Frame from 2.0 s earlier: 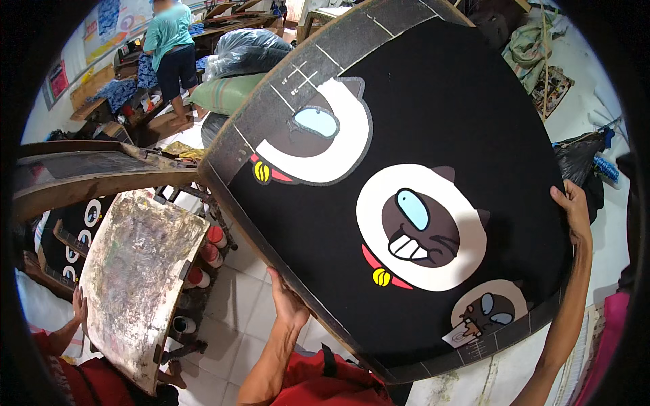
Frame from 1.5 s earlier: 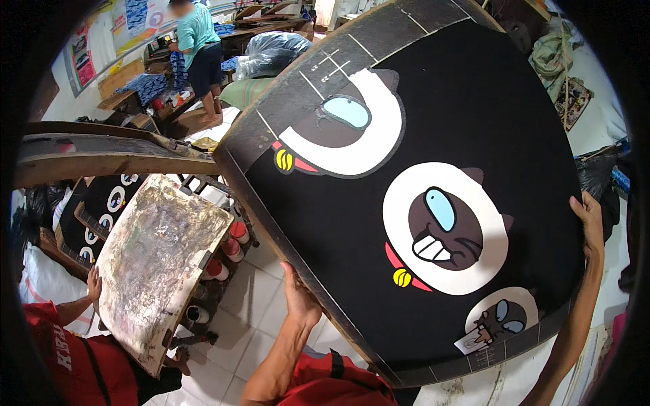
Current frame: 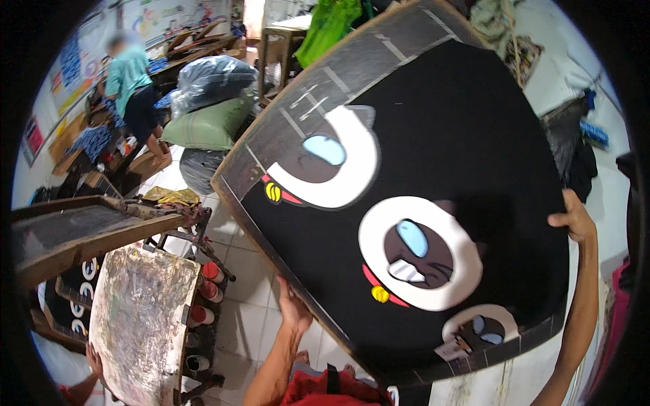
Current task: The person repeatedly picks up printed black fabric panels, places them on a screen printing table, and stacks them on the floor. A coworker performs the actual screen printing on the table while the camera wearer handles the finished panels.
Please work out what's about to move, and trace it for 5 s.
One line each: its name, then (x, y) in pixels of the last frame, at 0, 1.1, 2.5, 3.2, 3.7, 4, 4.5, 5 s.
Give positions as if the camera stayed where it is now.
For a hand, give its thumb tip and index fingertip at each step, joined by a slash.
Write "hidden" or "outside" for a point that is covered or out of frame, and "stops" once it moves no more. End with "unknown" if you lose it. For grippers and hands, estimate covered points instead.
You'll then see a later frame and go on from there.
black cat-print fabric panel on board: (418, 231) (395, 345) (405, 302) stops
black cat-print fabric panel on board: hidden (348, 224) (348, 224) (348, 224) (348, 224) (348, 224) (339, 229) (321, 265)
left hand: (278, 281)/(305, 275) (283, 357)/(281, 360) (306, 391)/(303, 395) (315, 370)/(317, 375) (312, 358)/(315, 364) (313, 356)/(315, 362) (315, 360)/(318, 364) (316, 370)/(319, 371)
right hand: (547, 218)/(545, 191) (413, 343)/(415, 339) (403, 274)/(408, 265) (376, 226)/(376, 221) (379, 228)/(379, 223) (380, 228)/(379, 224) (365, 227)/(365, 224) (345, 256)/(347, 252)

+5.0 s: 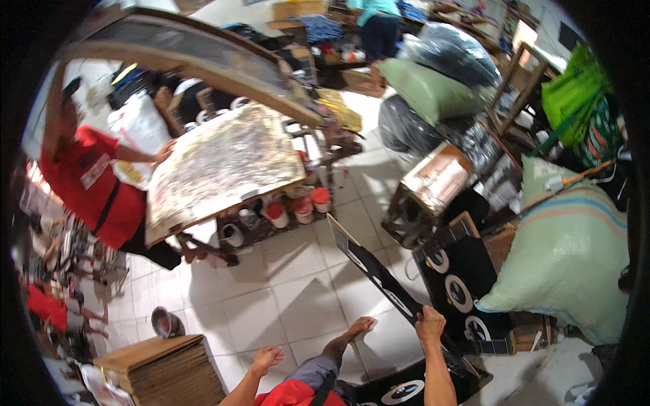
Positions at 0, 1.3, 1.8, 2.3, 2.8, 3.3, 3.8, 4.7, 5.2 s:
black cat-print fabric panel on board: (398, 296) (163, 262) (160, 236) (143, 198) (143, 198) (143, 198) (143, 198) hidden hidden
left hand: (279, 348)/(281, 350) (166, 342)/(186, 331) (157, 303)/(174, 289) (238, 360)/(237, 359) (237, 353)/(237, 354) (305, 382)/(305, 380) outside outside (305, 334)/(300, 340)
right hand: (421, 315)/(425, 314) (185, 201)/(187, 182) (302, 377)/(312, 369) (329, 397)/(335, 391) (348, 396)/(348, 395) (369, 364)/(369, 361) (384, 351)/(384, 348) (387, 363)/(388, 361) (465, 341)/(472, 336)

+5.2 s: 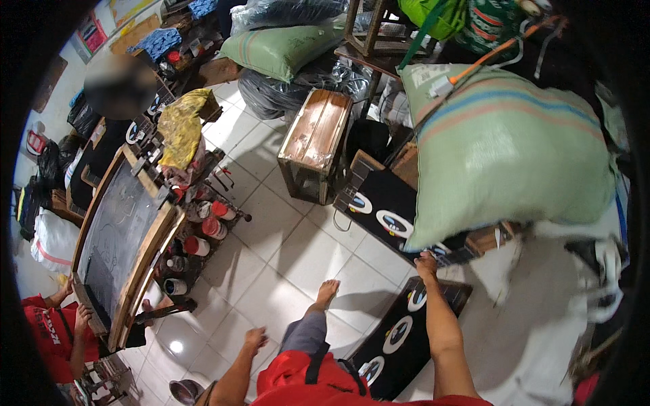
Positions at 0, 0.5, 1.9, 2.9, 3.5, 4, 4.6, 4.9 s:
black cat-print fabric panel on board: (398, 217) (398, 217) (353, 256) (249, 310) (258, 321) (214, 356) (203, 372) (202, 370)
left hand: (265, 329)/(265, 337) (276, 330)/(275, 335) (258, 348)/(259, 350) (117, 358)/(134, 359) (142, 358)/(161, 355) (152, 396)/(164, 390) outside outside
right hand: (414, 259)/(419, 251) (424, 249)/(427, 242) (374, 268)/(376, 267) outside outside/(356, 388) outside/(313, 394) outside/(296, 397) (303, 403)/(297, 392)

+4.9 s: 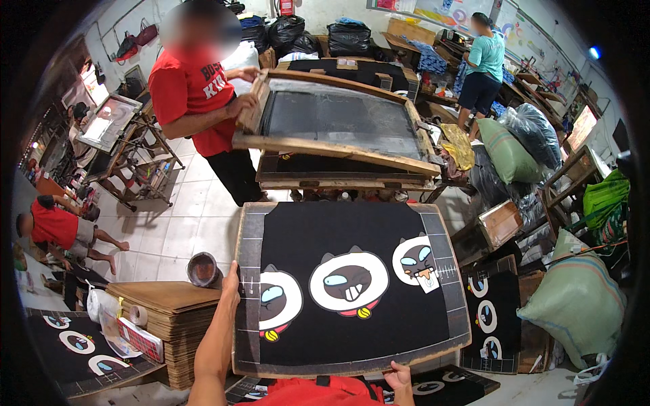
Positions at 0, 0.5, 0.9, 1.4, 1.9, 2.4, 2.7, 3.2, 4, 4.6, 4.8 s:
black cat-print fabric panel on board: (335, 165) (335, 165) (335, 165) (335, 165) (338, 168) (341, 171) (347, 190) (407, 285) (504, 348) (498, 375) (450, 370)
black cat-print fabric panel on board: (348, 279) (349, 275) (347, 250) (343, 190) (328, 127) (314, 97) stops
left hand: (236, 261)/(242, 271) (235, 257)/(237, 270) (226, 229)/(237, 237) (210, 176)/(230, 185) (247, 165)/(255, 169) (256, 197)/(255, 197) (231, 198)/(227, 197) (376, 189)/(376, 178) (577, 180)/(563, 173) (605, 194)/(597, 182) (591, 240)/(573, 203)
right hand: (392, 363)/(392, 353) (392, 362)/(392, 351) (394, 339)/(393, 332) (399, 288)/(400, 274) (365, 225)/(358, 217) (357, 184)/(356, 184) (354, 252)/(357, 249) (378, 392)/(392, 385) outside outside (307, 397)/(317, 394)

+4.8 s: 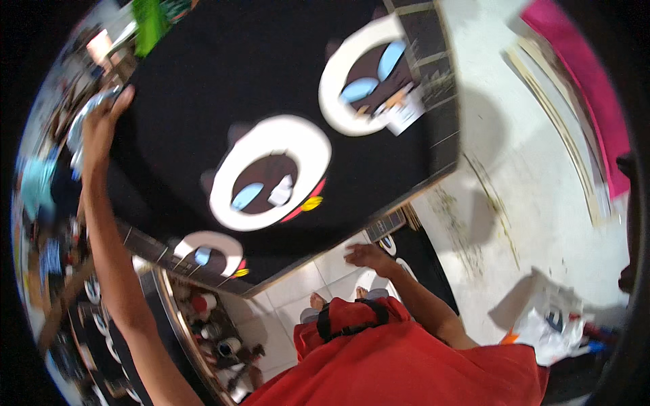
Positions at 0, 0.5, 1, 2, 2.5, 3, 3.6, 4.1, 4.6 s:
black cat-print fabric panel on board: (264, 157) (290, 227) (367, 267) (411, 282) (411, 281) (411, 279) (411, 279) hidden hidden
left hand: (136, 96)/(122, 114) (300, 214)/(276, 205) (301, 292)/(289, 276) (305, 360)/(296, 358) (303, 357)/(295, 356) (292, 349)/(287, 349) (275, 334)/(273, 337) (324, 310)/(326, 313) (321, 298)/(323, 303)
right hand: (349, 257)/(344, 251) (323, 228)/(324, 216) (378, 282)/(380, 277) (425, 295)/(427, 295) (426, 296)/(429, 296) (432, 291)/(438, 287) (345, 190)/(346, 180) (288, 135)/(285, 130) (290, 138)/(287, 135)

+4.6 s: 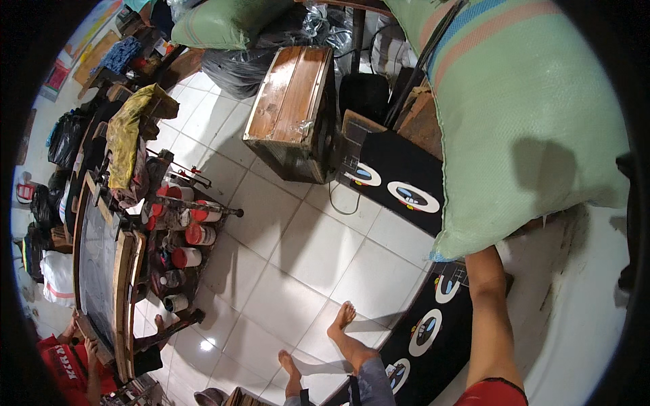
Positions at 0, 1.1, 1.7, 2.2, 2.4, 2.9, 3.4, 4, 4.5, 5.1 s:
black cat-print fabric panel on board: (415, 188) (323, 310) outside outside (224, 380) outside (270, 401) (268, 394) outside (143, 339)
left hand: (267, 403)/(265, 403) (292, 354)/(278, 336) outside unknown
right hand: (452, 217)/(455, 208) (346, 320)/(346, 319) outside outside outside outside outside outside outside outside/(259, 398)

